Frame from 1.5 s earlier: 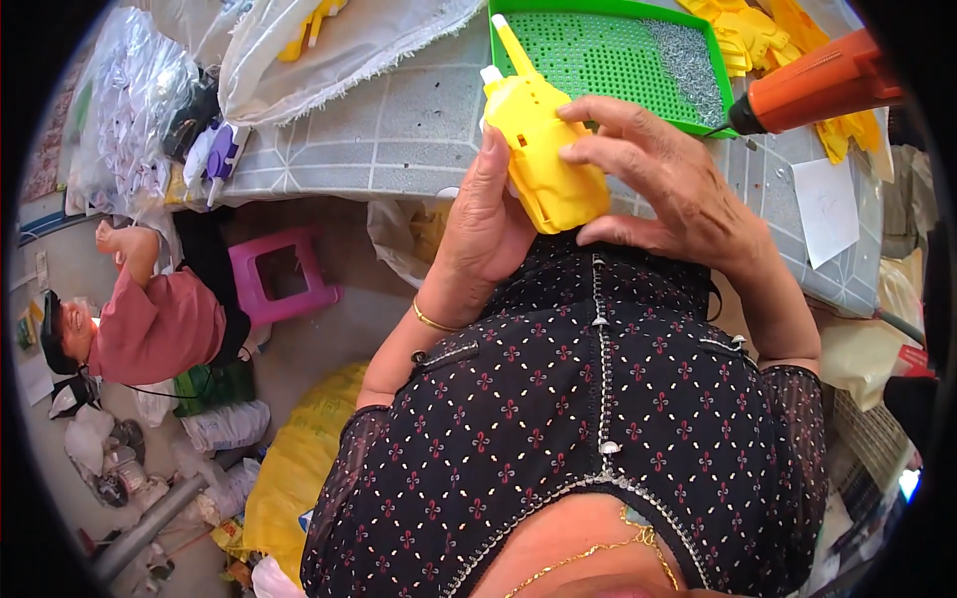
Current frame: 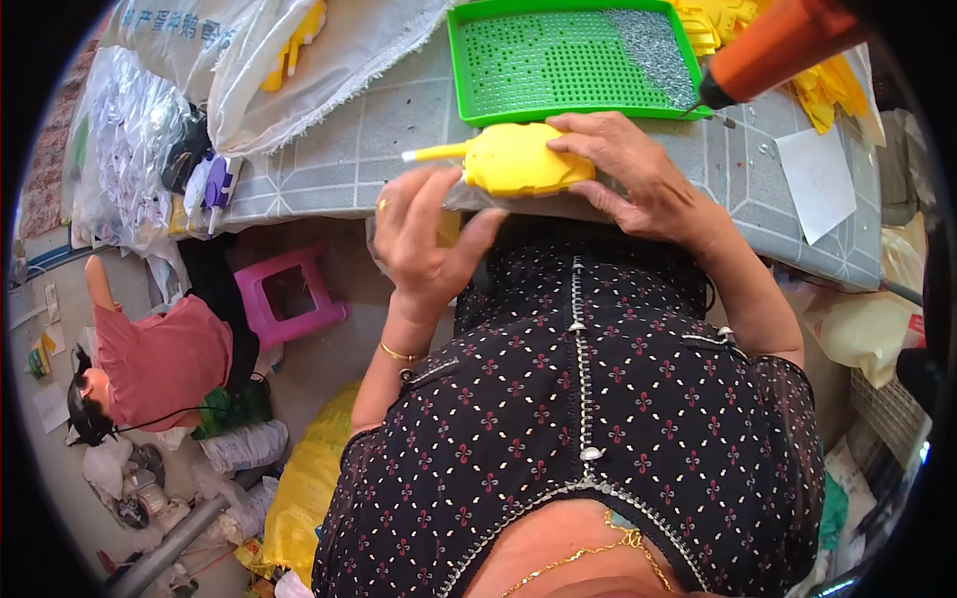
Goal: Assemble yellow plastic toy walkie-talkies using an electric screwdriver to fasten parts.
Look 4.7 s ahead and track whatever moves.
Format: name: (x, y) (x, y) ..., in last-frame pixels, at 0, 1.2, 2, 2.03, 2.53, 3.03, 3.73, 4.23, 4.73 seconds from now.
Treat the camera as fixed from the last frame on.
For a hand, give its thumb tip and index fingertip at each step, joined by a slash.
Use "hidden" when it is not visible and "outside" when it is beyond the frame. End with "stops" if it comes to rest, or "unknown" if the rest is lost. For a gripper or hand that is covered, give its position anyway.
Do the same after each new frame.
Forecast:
yellow toy walkie-talkie: (520, 160) (553, 148) (552, 153) (552, 153) (554, 152) (552, 149) (552, 149) (550, 147) (397, 277)
orange electric screwdriver: (778, 48) outside outside outside outside (755, 47) (749, 55) (753, 63) (739, 76)
left hand: (486, 202)/(447, 161) (576, 185)/(555, 118) (583, 190)/(555, 114) (583, 189)/(555, 113) (582, 189)/(553, 114) (580, 183)/(554, 110) (580, 183)/(549, 112) (582, 181)/(563, 113) (418, 288)/(396, 261)
right hand: (580, 186)/(553, 141) outside outside outside outside (717, 44)/(696, 27) (675, 44)/(686, 56) (635, 62)/(641, 48) (763, 17)/(819, 14)

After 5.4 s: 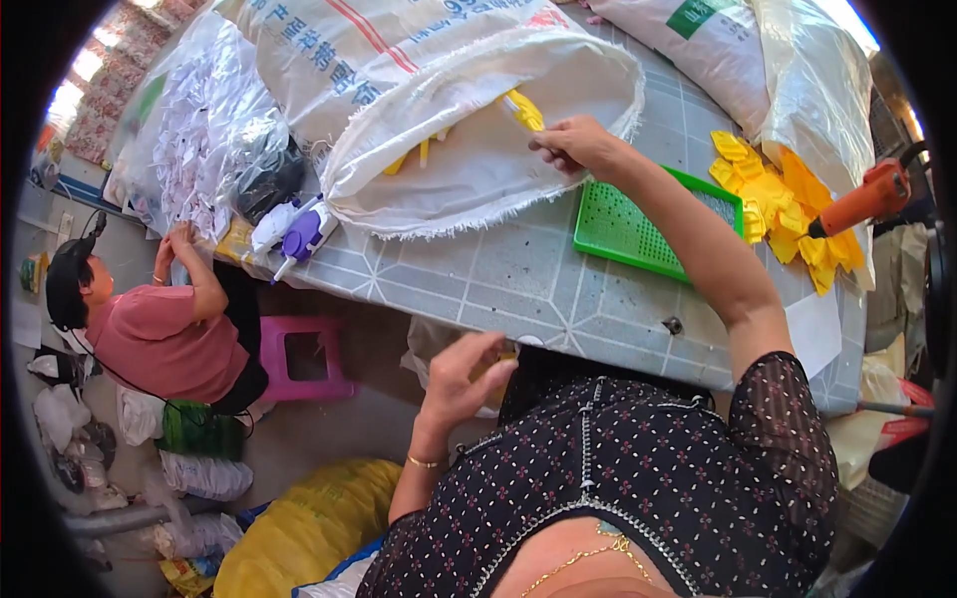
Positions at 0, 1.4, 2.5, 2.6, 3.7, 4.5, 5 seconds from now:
yellow toy walkie-talkie: (523, 111) (659, 331) (653, 338) (652, 338) (636, 314) stops
orange electric screwdriver: (864, 200) (864, 200) (864, 200) (864, 200) (864, 200) (864, 200) (825, 195)
yellow plastic battery cover: hidden (780, 287) (660, 365) (660, 365) (656, 331) hidden hidden
left hand: (507, 364)/(502, 337) (650, 321)/(675, 301) (636, 350)/(637, 299) (637, 349)/(637, 299) (641, 342)/(632, 302) (639, 343)/(643, 291) (641, 344)/(644, 294)
right hand: (531, 138)/(532, 150) (791, 293)/(802, 274) (666, 399)/(680, 376) (668, 397)/(681, 377) (659, 367)/(674, 322) (688, 351)/(704, 321) (811, 199)/(809, 173)

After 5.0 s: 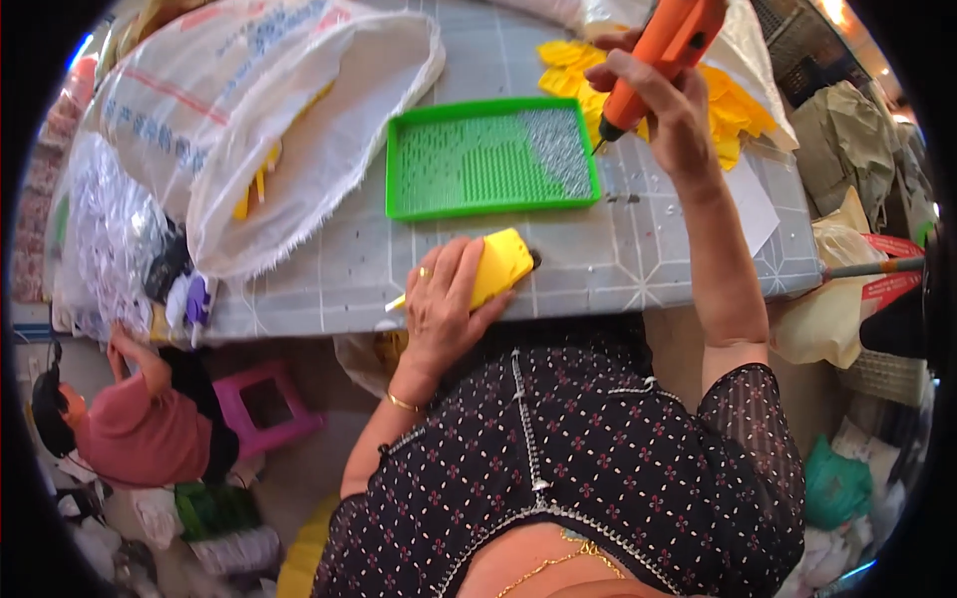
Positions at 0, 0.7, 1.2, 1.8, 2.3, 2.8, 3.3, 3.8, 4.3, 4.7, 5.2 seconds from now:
orange electric screwdriver: (661, 52) (489, 62) (477, 66) (470, 72) (508, 139) (558, 173) (544, 174) (521, 200) (530, 225) (532, 229) (525, 237)
left hand: (503, 295)/(478, 244) (508, 300)/(480, 245) (505, 298)/(478, 250) (515, 298)/(477, 245) (511, 298)/(475, 242) (506, 297)/(474, 242) (508, 296)/(473, 242) (508, 285)/(493, 238) (502, 286)/(498, 273) stops
right hand: (618, 58)/(615, 34) (430, 93)/(449, 86) (425, 96)/(445, 87) (448, 112)/(458, 97) (547, 125)/(533, 119) (581, 184)/(570, 164) (578, 181)/(567, 161) (607, 193)/(579, 162) (617, 213)/(592, 181) (611, 221)/(589, 189) (593, 226)/(571, 194)

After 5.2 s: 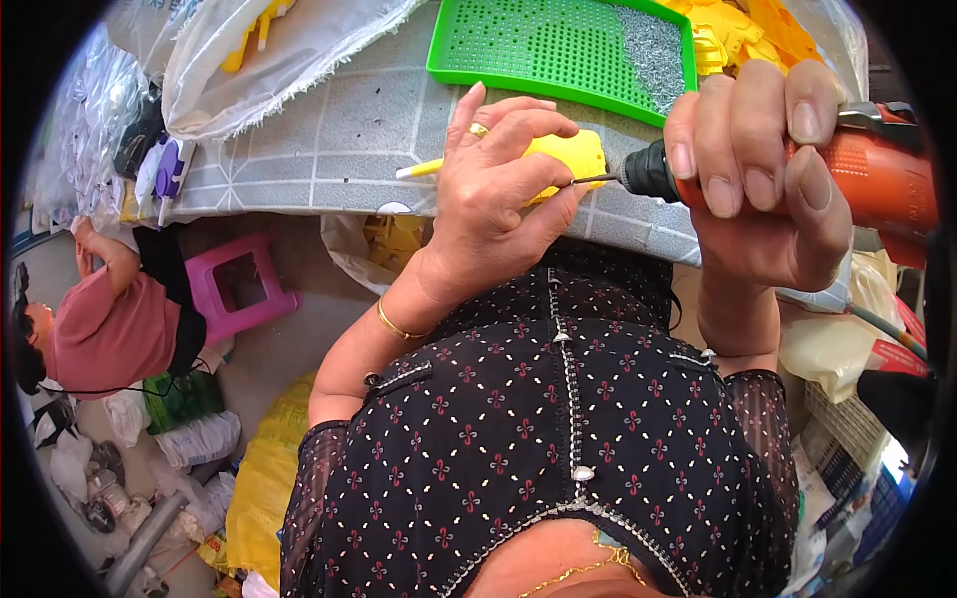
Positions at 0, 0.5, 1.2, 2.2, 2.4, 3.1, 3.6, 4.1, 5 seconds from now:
orange electric screwdriver: (819, 173) (829, 160) (807, 155) (828, 180) (833, 184) (824, 179) (819, 179) (822, 182) (819, 168)
left hand: (577, 193)/(567, 180) (568, 202)/(562, 131) (570, 200)/(563, 130) (588, 177)/(578, 165) (591, 176)/(576, 168) (586, 172)/(574, 169) (588, 173)/(579, 167) (591, 170)/(580, 166) (585, 196)/(576, 130)
right hand: (817, 190)/(817, 136) (790, 142)/(793, 113) (730, 129)/(745, 109) (818, 179)/(818, 130) (825, 180)/(825, 129) (802, 181)/(801, 125) (787, 177)/(794, 124) (790, 183)/(798, 126) (763, 148)/(772, 116)

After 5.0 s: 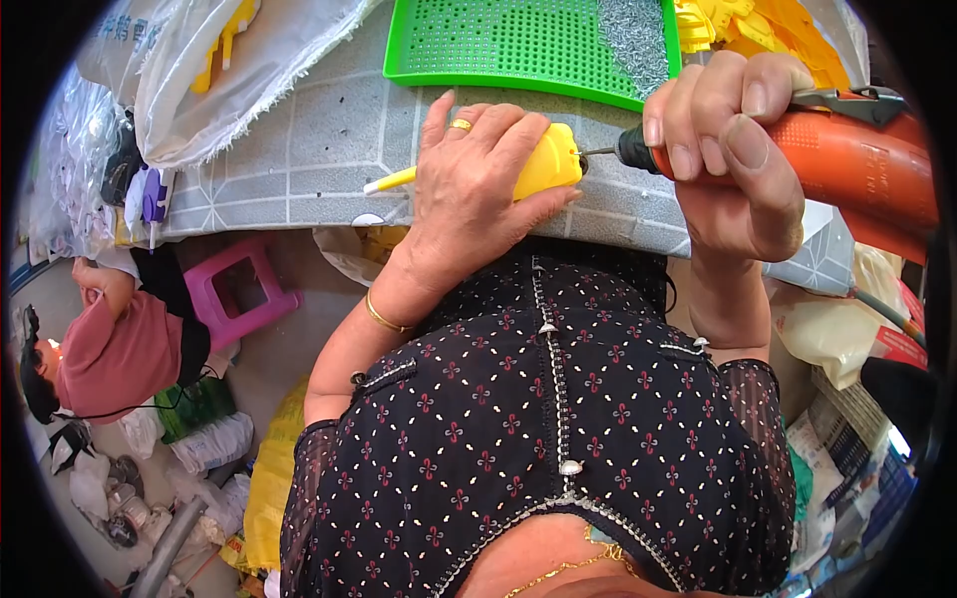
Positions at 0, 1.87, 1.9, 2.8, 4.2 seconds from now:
left hand: (560, 192)/(544, 124) (561, 183)/(552, 127) (558, 186)/(548, 131) (371, 244)/(344, 222) (257, 242)/(334, 183)
right hand: (745, 146)/(755, 107) (577, 96)/(629, 129) (587, 91)/(634, 122) outside (274, 84)/(229, 43)

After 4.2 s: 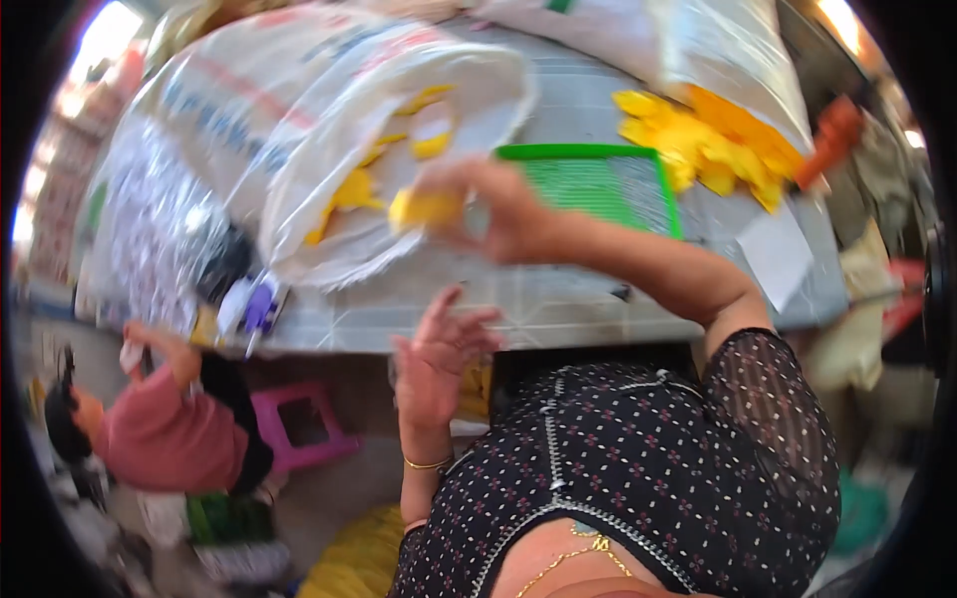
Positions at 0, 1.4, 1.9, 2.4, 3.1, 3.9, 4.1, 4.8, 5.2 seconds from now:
yellow toy walkie-talkie: (426, 208) (589, 303) (547, 303) (585, 313) (560, 317) (574, 322) stops
left hand: (430, 343)/(480, 310) (564, 289)/(591, 279) (531, 287)/(551, 273) (590, 320)/(574, 268) (553, 339)/(533, 282) (574, 354)/(551, 274) (580, 357)/(539, 275) (577, 348)/(532, 274) (591, 355)/(540, 278)
right hand: (438, 237)/(416, 199) (742, 187)/(757, 159) unknown

